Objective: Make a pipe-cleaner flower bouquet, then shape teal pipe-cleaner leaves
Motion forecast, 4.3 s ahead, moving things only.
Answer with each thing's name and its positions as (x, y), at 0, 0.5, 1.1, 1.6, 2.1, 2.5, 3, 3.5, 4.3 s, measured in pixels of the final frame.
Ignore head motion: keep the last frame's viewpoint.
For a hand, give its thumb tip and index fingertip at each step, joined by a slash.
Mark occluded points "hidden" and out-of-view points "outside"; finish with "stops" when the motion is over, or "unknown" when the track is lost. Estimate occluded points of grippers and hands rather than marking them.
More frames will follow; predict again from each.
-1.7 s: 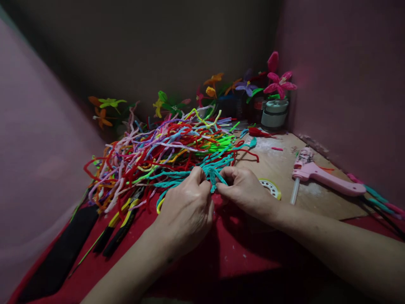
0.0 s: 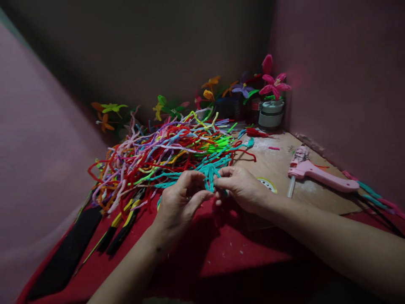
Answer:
teal looped pipe-cleaner piece: (209, 176) (209, 175) (207, 183) (207, 184) (210, 179) (215, 173) (217, 172) (217, 172) (224, 167)
left hand: (211, 193)/(206, 184) (213, 190)/(201, 168) (207, 184)/(211, 183) (211, 182)/(208, 185) (213, 182)/(214, 185) (212, 186)/(212, 183) (210, 186)/(212, 180) (222, 186)/(217, 182) (219, 184)/(217, 194)
right hand: (212, 183)/(216, 184) (212, 191)/(208, 190) (211, 194)/(210, 193) (207, 191)/(210, 191) (208, 187)/(211, 188) (213, 180)/(217, 183) (215, 177)/(221, 179) (216, 177)/(221, 178) (220, 169)/(225, 168)

